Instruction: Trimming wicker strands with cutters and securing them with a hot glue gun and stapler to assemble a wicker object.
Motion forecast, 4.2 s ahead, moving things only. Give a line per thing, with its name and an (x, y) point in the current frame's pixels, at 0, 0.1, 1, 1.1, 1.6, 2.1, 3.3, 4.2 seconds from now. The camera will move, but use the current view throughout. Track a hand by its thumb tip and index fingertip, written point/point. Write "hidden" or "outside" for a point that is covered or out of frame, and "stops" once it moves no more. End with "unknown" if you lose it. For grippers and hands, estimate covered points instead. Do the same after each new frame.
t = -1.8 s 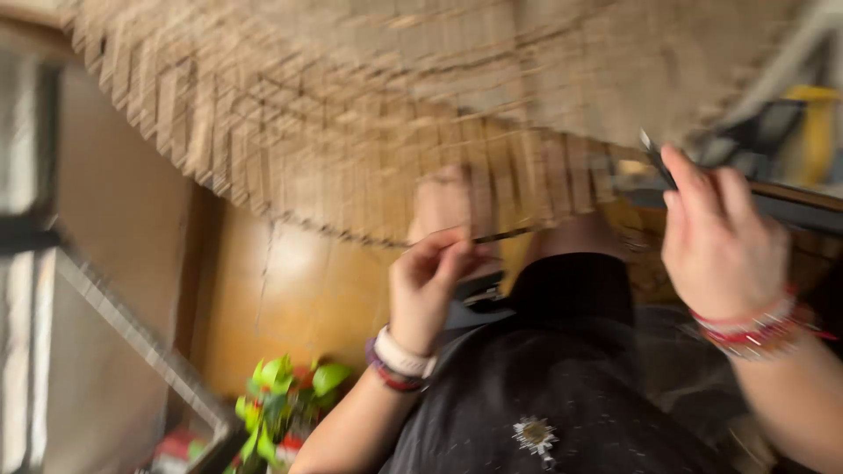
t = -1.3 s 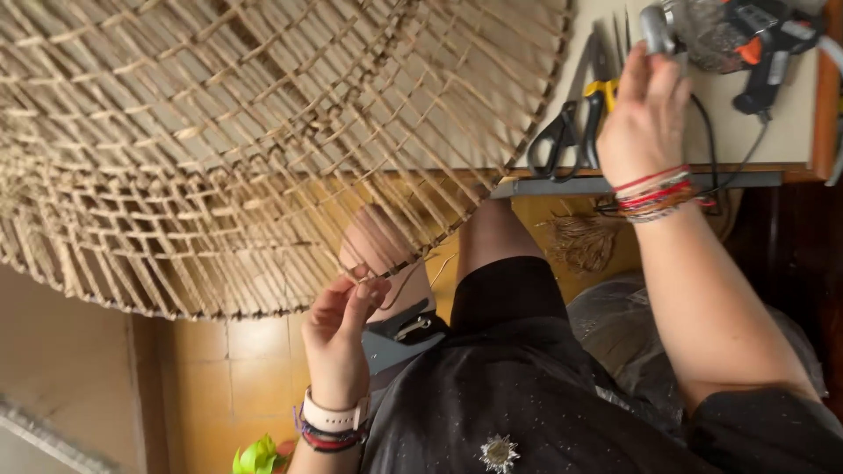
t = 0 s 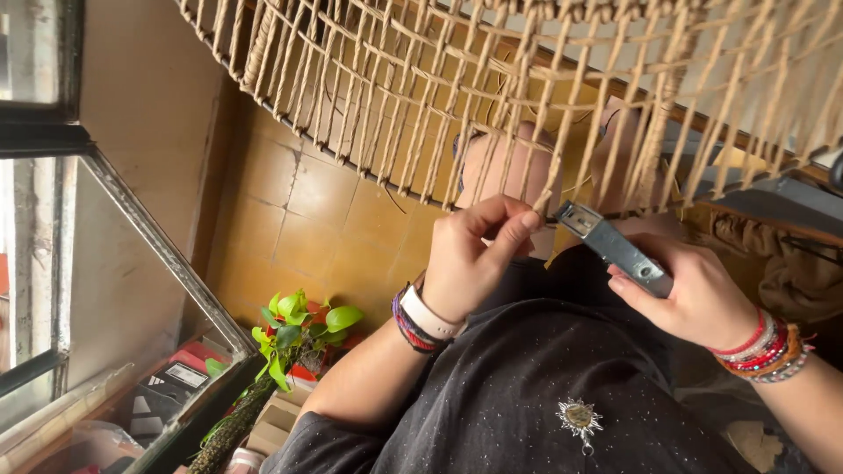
grey metal plier stapler: (614, 249) (603, 247) (591, 242) (590, 243) (589, 242) (588, 244) (566, 286) (524, 291)
left hand: (535, 215)/(535, 231) (532, 215)/(532, 229) (516, 200)/(516, 204) (515, 200)/(515, 206) (513, 200)/(514, 204) (517, 199)/(518, 203) (526, 215)/(535, 196) (534, 209)/(537, 207)
right hand: (613, 281)/(614, 261) (605, 279)/(603, 251) (584, 272)/(588, 251) (584, 272)/(589, 247) (584, 271)/(594, 245) (581, 270)/(591, 246) (585, 322)/(574, 260) (526, 308)/(532, 272)

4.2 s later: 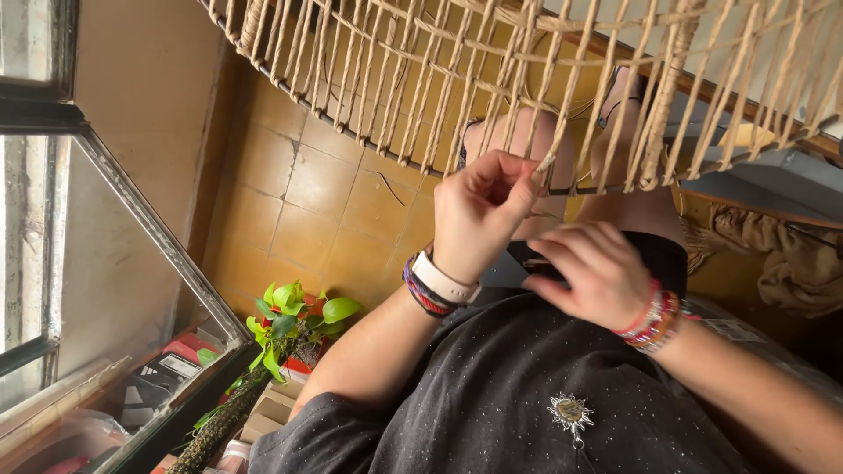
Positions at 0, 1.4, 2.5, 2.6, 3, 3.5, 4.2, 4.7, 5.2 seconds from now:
grey metal plier stapler: (516, 269) (516, 269) (635, 247) (624, 243) (605, 215) (600, 215) (599, 212) (594, 242) (520, 255)
left hand: (535, 173)/(539, 172) (547, 179)/(542, 181) (537, 182)/(534, 189) (532, 182)/(530, 189) (524, 170)/(521, 181) (522, 169)/(521, 177) (523, 166)/(524, 174) (528, 176)/(530, 174) (550, 179)/(551, 157)
right hand: (526, 281)/(532, 244) (593, 144)/(575, 143) (621, 294)/(593, 251) (615, 286)/(593, 244) (604, 246)/(604, 229) (599, 244)/(606, 210) (594, 251)/(609, 221) (606, 275)/(604, 233) (515, 276)/(536, 219)

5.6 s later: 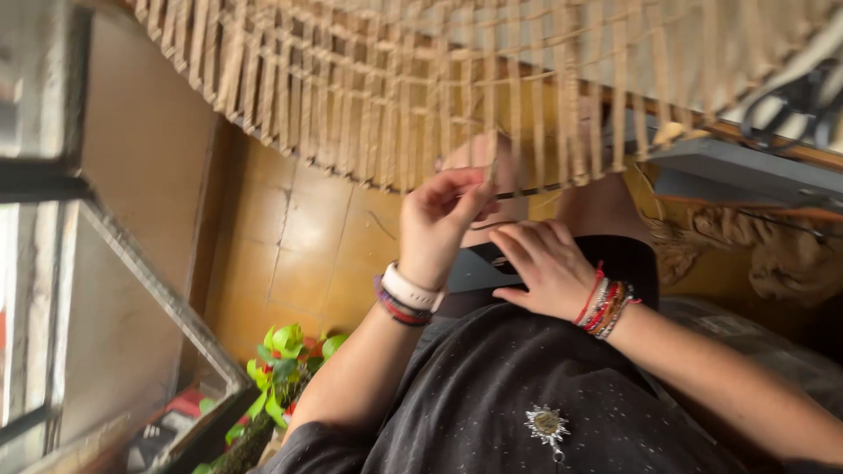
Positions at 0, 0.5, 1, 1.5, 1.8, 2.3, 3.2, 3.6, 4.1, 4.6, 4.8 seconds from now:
grey metal plier stapler: (482, 267) (482, 267) (482, 267) (482, 267) (482, 267) (482, 267) (482, 267) (482, 267) (482, 267) (482, 267) (529, 274)
yellow and black needle-nose pliers: hidden outside (709, 156) (569, 235) (571, 238) (585, 238) (632, 216) outside outside stops
left hand: (492, 186)/(490, 176) (492, 192)/(488, 185) (491, 196)/(489, 190) (487, 189)/(490, 184) (488, 177)/(489, 179) (482, 188)/(485, 187) (486, 193)/(489, 191) (495, 199)/(490, 194) (490, 198)/(486, 195) (483, 193)/(477, 193) (477, 194)/(476, 196)
right hand: (495, 290)/(494, 235) (831, 106)/outside unknown

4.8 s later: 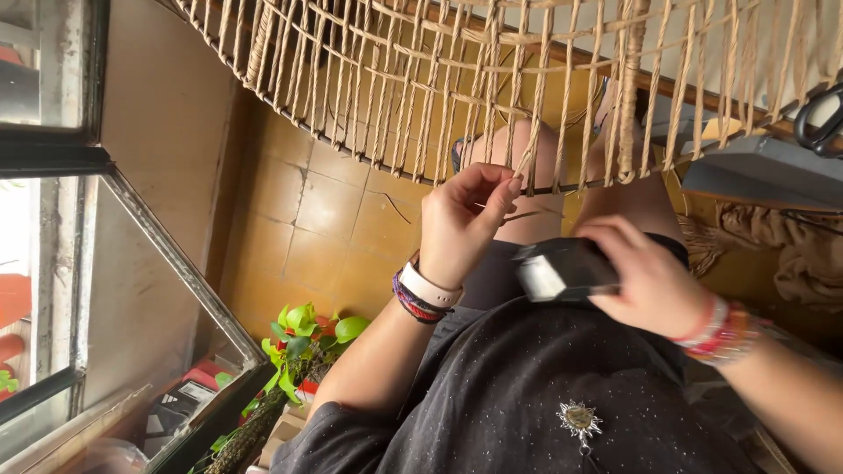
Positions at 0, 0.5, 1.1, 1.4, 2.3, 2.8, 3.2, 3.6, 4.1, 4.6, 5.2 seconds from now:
grey metal plier stapler: (566, 270) (574, 194) (564, 194) (562, 198) (570, 205) (686, 214) outside outside outside outside hidden
yellow and black needle-nose pliers: outside outside outside outside outside outside outside outside outside outside (633, 203)
left hand: (519, 185)/(517, 186) (504, 171)/(510, 178) (495, 156)/(501, 155) (494, 156)/(500, 155) (504, 164)/(507, 169) (549, 186)/(547, 167) (831, 206)/outside outside outside outside (537, 209)/(510, 187)
right hand: (587, 284)/(582, 234) (585, 236)/(594, 205) (568, 240)/(578, 216) (566, 241)/(580, 217) (571, 247)/(576, 231) (663, 266)/(666, 230) outside outside outside outside (646, 259)/(609, 229)

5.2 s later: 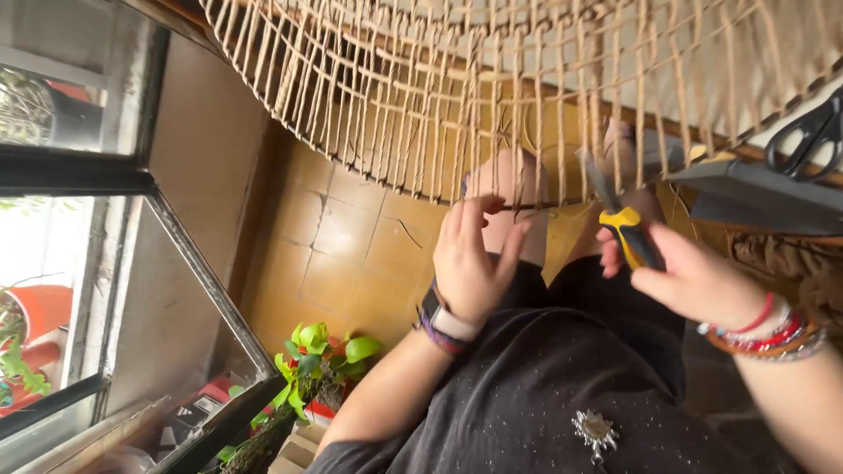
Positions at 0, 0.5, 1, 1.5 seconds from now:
yellow and black needle-nose pliers: (620, 221) (581, 217) (575, 204) (569, 207)
left hand: (523, 220)/(501, 202) (513, 185)/(516, 190) (520, 196)/(520, 201) (518, 193)/(522, 202)
right hand: (636, 274)/(601, 246) (625, 258)/(583, 223) (605, 237)/(592, 213) (613, 233)/(591, 199)

